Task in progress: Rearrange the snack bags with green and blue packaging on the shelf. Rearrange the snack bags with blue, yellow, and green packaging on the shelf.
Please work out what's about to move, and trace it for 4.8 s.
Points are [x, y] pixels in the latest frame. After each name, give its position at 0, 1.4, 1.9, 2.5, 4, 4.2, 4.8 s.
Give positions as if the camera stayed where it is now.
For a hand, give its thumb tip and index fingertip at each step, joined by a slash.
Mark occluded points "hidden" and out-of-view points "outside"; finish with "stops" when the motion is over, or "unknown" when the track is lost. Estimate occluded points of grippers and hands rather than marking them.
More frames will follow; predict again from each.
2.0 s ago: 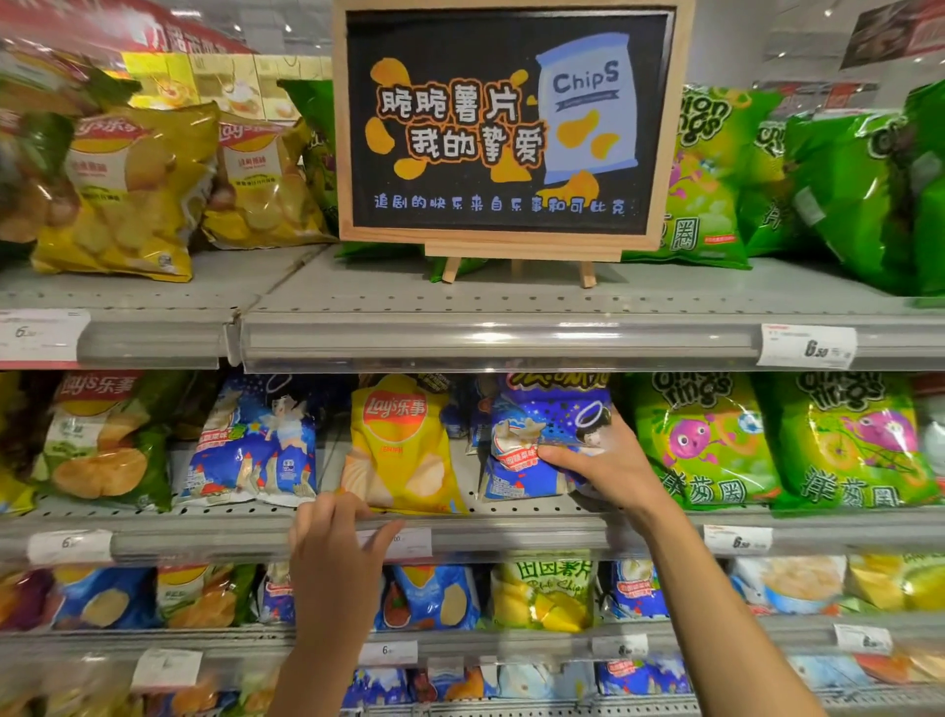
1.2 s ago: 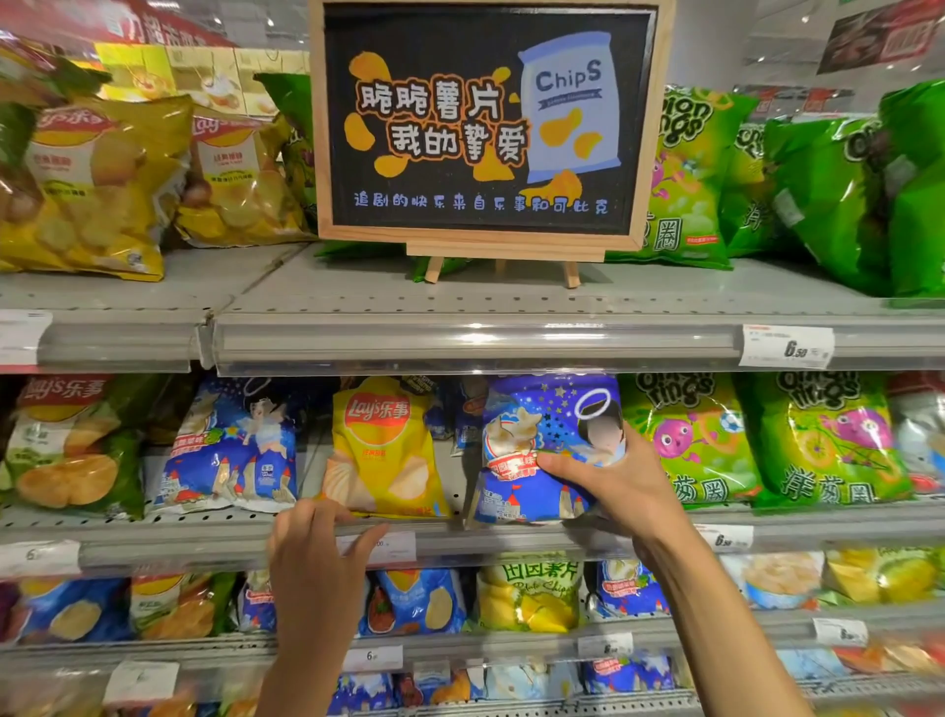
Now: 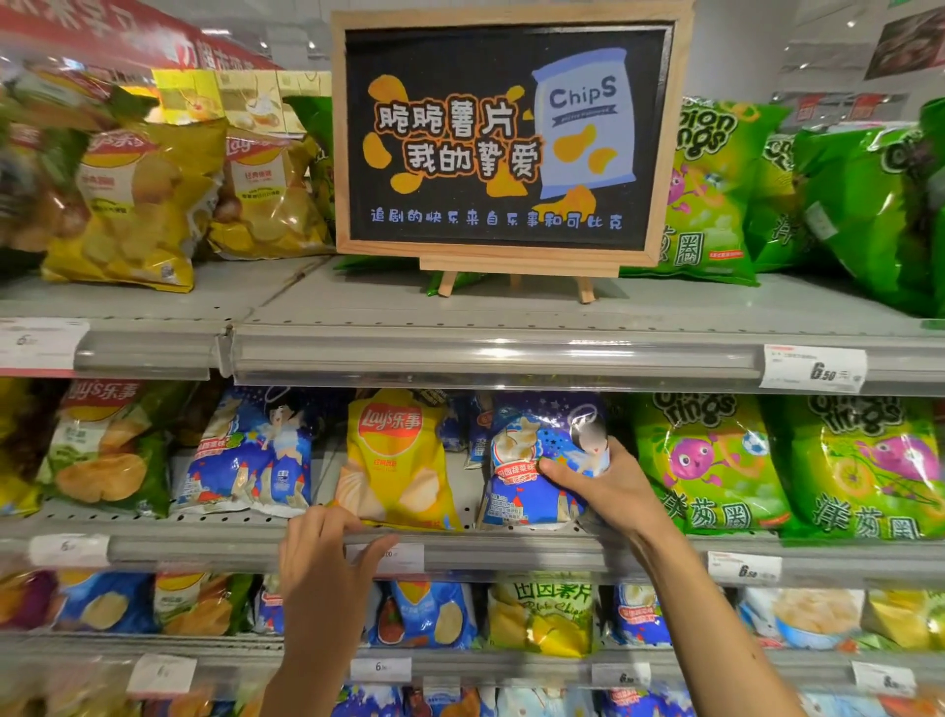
blue starry snack bag: [543, 460] [578, 463] stops
blue starry snack bag: [251, 452] [265, 451] [259, 449] [377, 446] [420, 460] stops
yellow Lay's chip bag: [396, 460] [390, 456] [400, 451] [522, 526] [243, 446] [242, 454] [230, 456]
left hand: [404, 537]/[363, 538] [258, 450]/[265, 448] [245, 456]/[246, 439] [370, 457]/[352, 429] [117, 537]/[104, 529] [124, 538]/[103, 532] [119, 529]/[101, 528]
right hand: [543, 468]/[569, 447] [351, 472]/[420, 440] [377, 449]/[427, 428] [489, 547]/[542, 517] [219, 450]/[288, 419] [221, 468]/[284, 433] [214, 472]/[300, 428]

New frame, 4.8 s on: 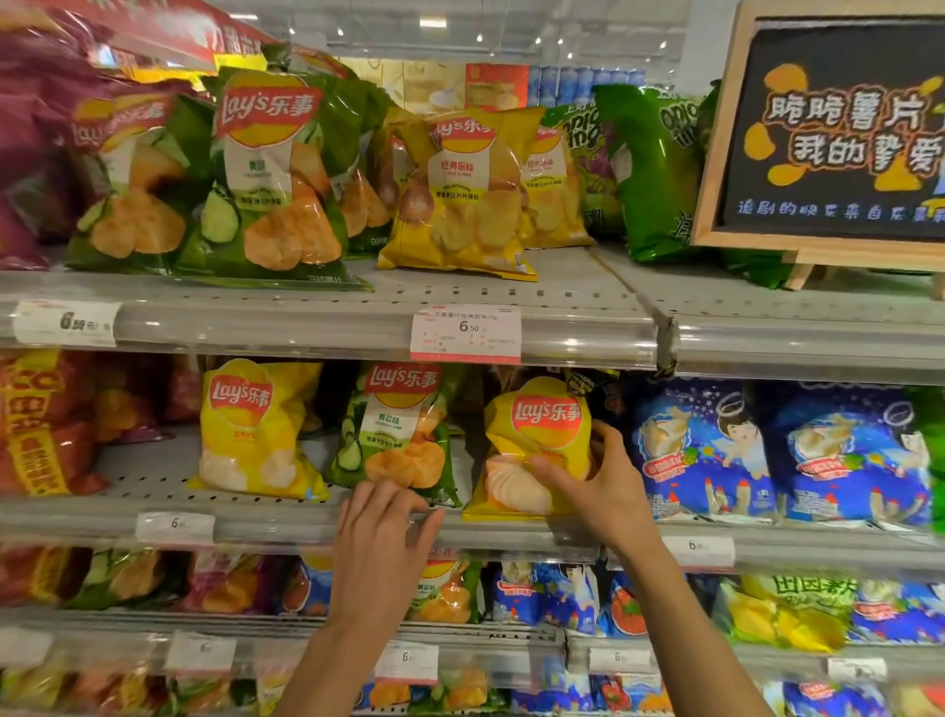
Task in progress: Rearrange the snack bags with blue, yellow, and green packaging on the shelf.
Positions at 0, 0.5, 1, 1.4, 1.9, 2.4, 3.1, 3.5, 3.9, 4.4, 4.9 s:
yellow Lay's chip bag: [255, 429] [255, 429] [272, 429] [280, 438] [245, 428] [401, 440] [402, 441] [444, 438] stops
green cucumber Lay's chip bag: [399, 430] [399, 430] [390, 428] [386, 430] [374, 427] [526, 463] [453, 468] [290, 453] [252, 425] [245, 430] [248, 423]
left hand: [440, 518]/[423, 516] [289, 454]/[276, 446] [257, 433]/[247, 405] [263, 442]/[244, 407] [221, 426]/[213, 402] [384, 443]/[363, 415] [352, 445]/[349, 431] [199, 513]/[178, 494] [164, 507]/[151, 504] [160, 502]/[149, 497] [26, 467]/[23, 466]
right hand: [533, 463]/[581, 420] [411, 437]/[464, 403] [356, 437]/[435, 411] [355, 439]/[414, 414] [352, 424]/[392, 414] [486, 492]/[533, 470] [406, 512]/[468, 477] [251, 486]/[309, 455] [222, 434]/[291, 405] [215, 450]/[281, 420] [194, 429]/[260, 395]

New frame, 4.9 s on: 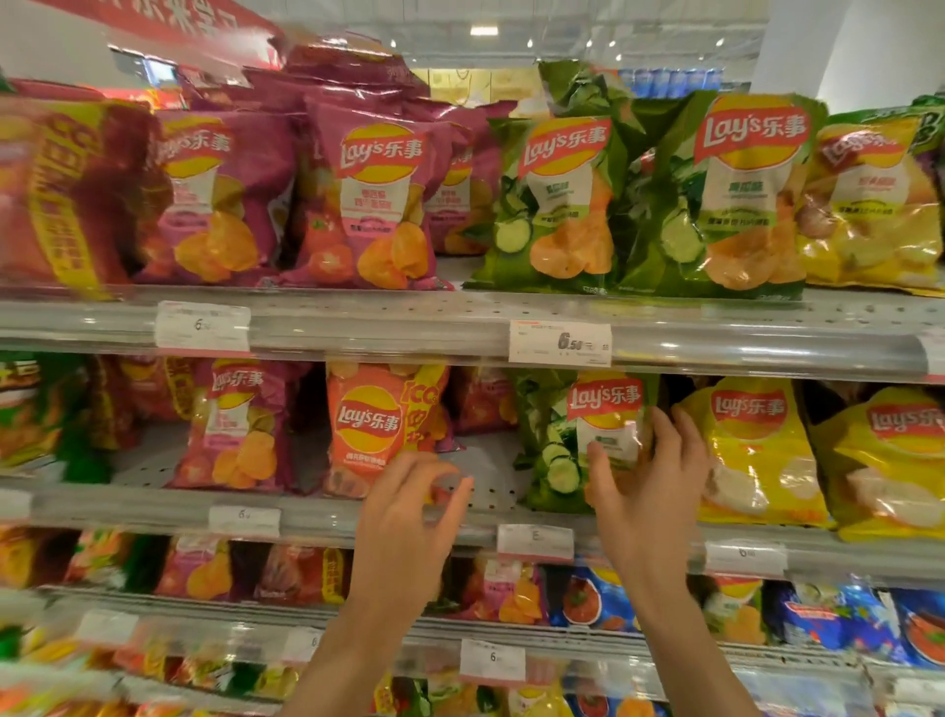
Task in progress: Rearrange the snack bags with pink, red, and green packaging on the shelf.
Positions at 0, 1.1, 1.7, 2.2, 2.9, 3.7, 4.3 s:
pink tomato Lay's chip bag: [236, 426] [274, 427] [300, 424] [403, 432] [420, 436] stops
red Lay's chip bag: [381, 429] [382, 432] [438, 443] [507, 490] [227, 480] [202, 419] [180, 420]
left hand: [464, 480]/[456, 479] [248, 443]/[233, 409] [288, 438]/[248, 392] [407, 455]/[348, 416] [203, 516]/[181, 495] [166, 496]/[143, 499] [163, 490]/[148, 497]
right hand: [595, 445]/[654, 412] [340, 457]/[420, 414] [403, 456]/[478, 433] [463, 522]/[546, 486] [201, 525]/[307, 459] [198, 433]/[271, 405] [185, 434]/[300, 408]

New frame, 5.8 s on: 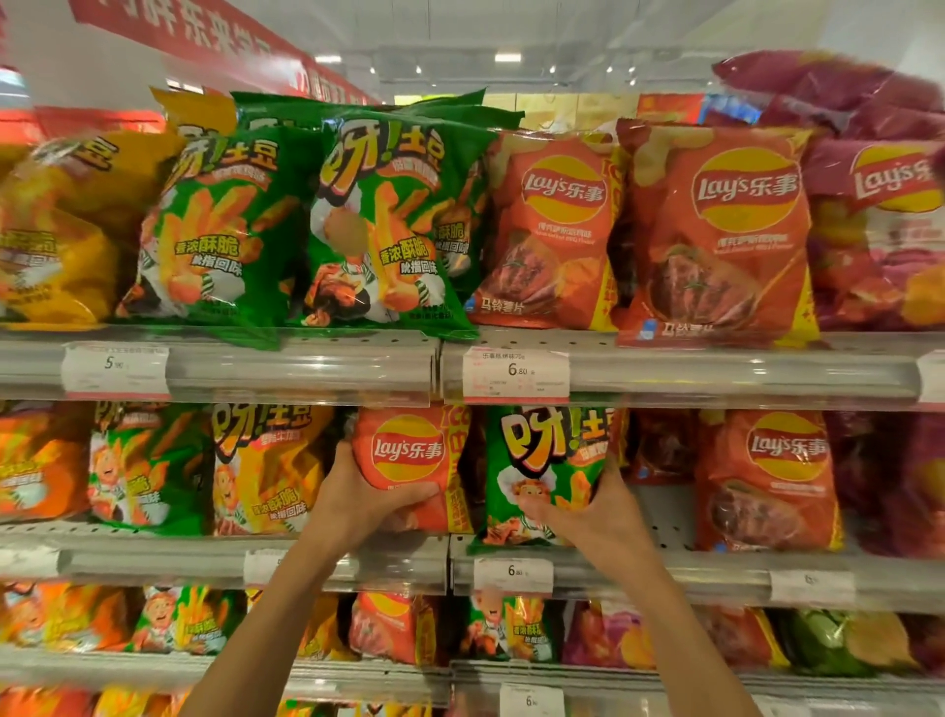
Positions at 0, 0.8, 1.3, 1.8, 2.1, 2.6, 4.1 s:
red Lay's chip bag: [412, 466] [483, 506] [551, 460] [552, 474] stops
green potato stick bag: [549, 476] [673, 503] [786, 541] [754, 550] [724, 561] [429, 566] [356, 472]
left hand: [432, 491]/[377, 438] [492, 530]/[450, 473] [584, 478]/[512, 421] [592, 499]/[509, 453] [527, 530]/[481, 505] [307, 571]/[299, 554] [296, 574]/[291, 541]
right hand: [517, 503]/[564, 446] [638, 531]/[681, 482] [730, 587]/[782, 527] [702, 603]/[741, 540] [657, 625]/[722, 551] [403, 627]/[486, 543] [357, 490]/[433, 446]

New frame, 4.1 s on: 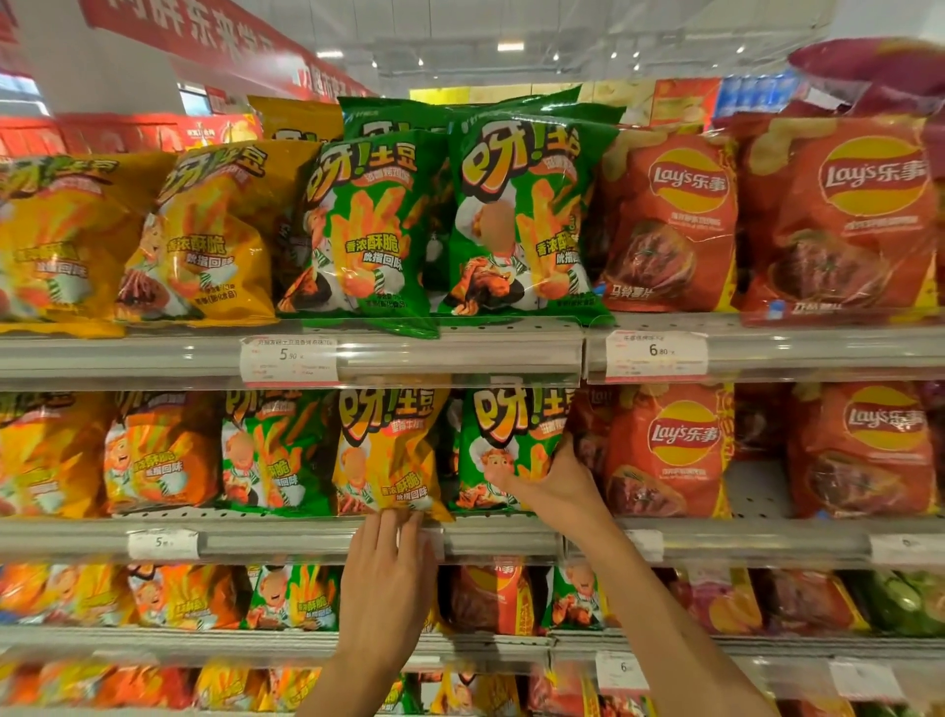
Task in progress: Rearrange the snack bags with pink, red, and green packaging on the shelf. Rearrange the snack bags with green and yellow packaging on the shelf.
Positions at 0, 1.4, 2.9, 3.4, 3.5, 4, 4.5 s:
green potato stick bag: [512, 448] [478, 447] stops
green potato stick bag: [278, 452] [266, 451] [250, 457] [357, 447] [368, 447] [377, 448] [370, 438]
yellow potato stick bag: [390, 452] [378, 450] [380, 481] [477, 509] [494, 510] [499, 520] [296, 519]
left hand: [424, 549]/[413, 519] [264, 453]/[228, 415] [243, 455]/[246, 440] [366, 462]/[356, 441] [377, 461]/[366, 442] [385, 464]/[370, 468] [230, 520]/[211, 504]
right hand: [484, 469]/[533, 429] [344, 465]/[418, 433] [350, 510]/[396, 503] [420, 561]/[494, 513] [434, 560]/[509, 511] [431, 578]/[507, 515] [237, 590]/[324, 537]

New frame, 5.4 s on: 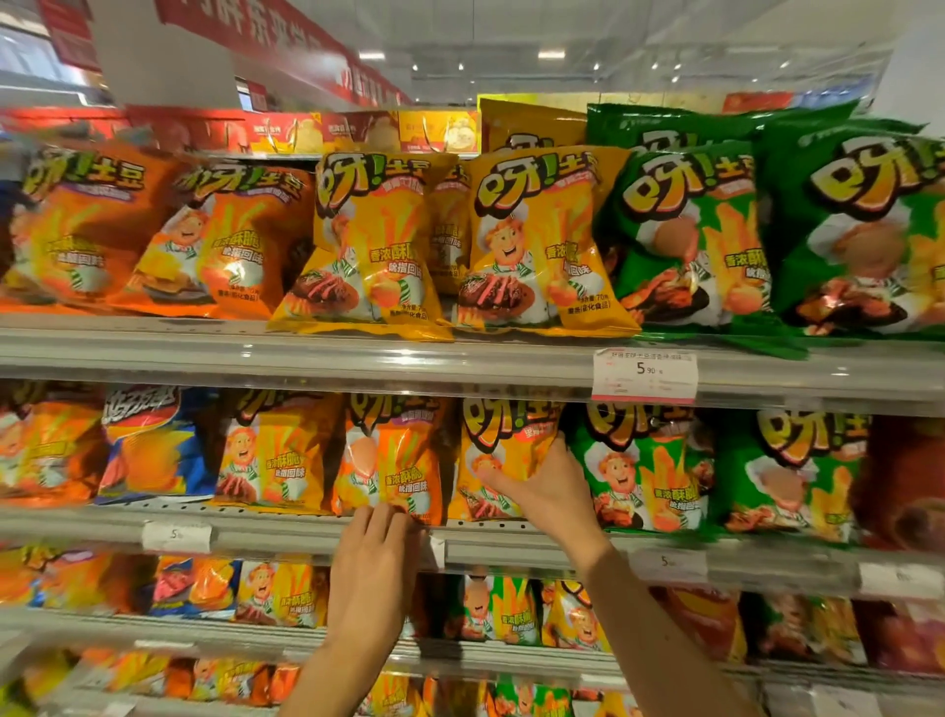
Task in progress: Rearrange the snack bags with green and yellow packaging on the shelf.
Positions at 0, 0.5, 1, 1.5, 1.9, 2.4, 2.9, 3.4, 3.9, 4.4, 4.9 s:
yellow potato stick bag: [503, 458] [503, 462] [438, 461] stops
yellow potato stick bag: [275, 451] [275, 451] [275, 451] [275, 451] [289, 449] [293, 452] [271, 449] [297, 452] [389, 453] [403, 455] hidden
orange potato stick bag: [390, 454] [390, 454] [390, 454] [390, 454] [381, 455] [387, 455] [368, 453] [396, 475] [508, 490] [476, 502] [297, 501]
left hand: [407, 549]/[407, 537] [418, 532]/[407, 533] [403, 536]/[404, 533] [246, 490]/[249, 479] [260, 457]/[233, 428] [278, 457]/[283, 446] [250, 443]/[261, 434] [275, 460]/[275, 436] [384, 478]/[358, 445] [397, 479]/[364, 443] [255, 523]/[232, 511]
right hand: [472, 464]/[530, 436] [466, 475]/[524, 436] [473, 483]/[553, 451] [392, 472]/[424, 446] [372, 466]/[437, 436] [338, 453]/[397, 446] [314, 452]/[368, 454] [351, 475]/[410, 477] [442, 523]/[492, 557] [427, 532]/[474, 571] [233, 534]/[283, 521]

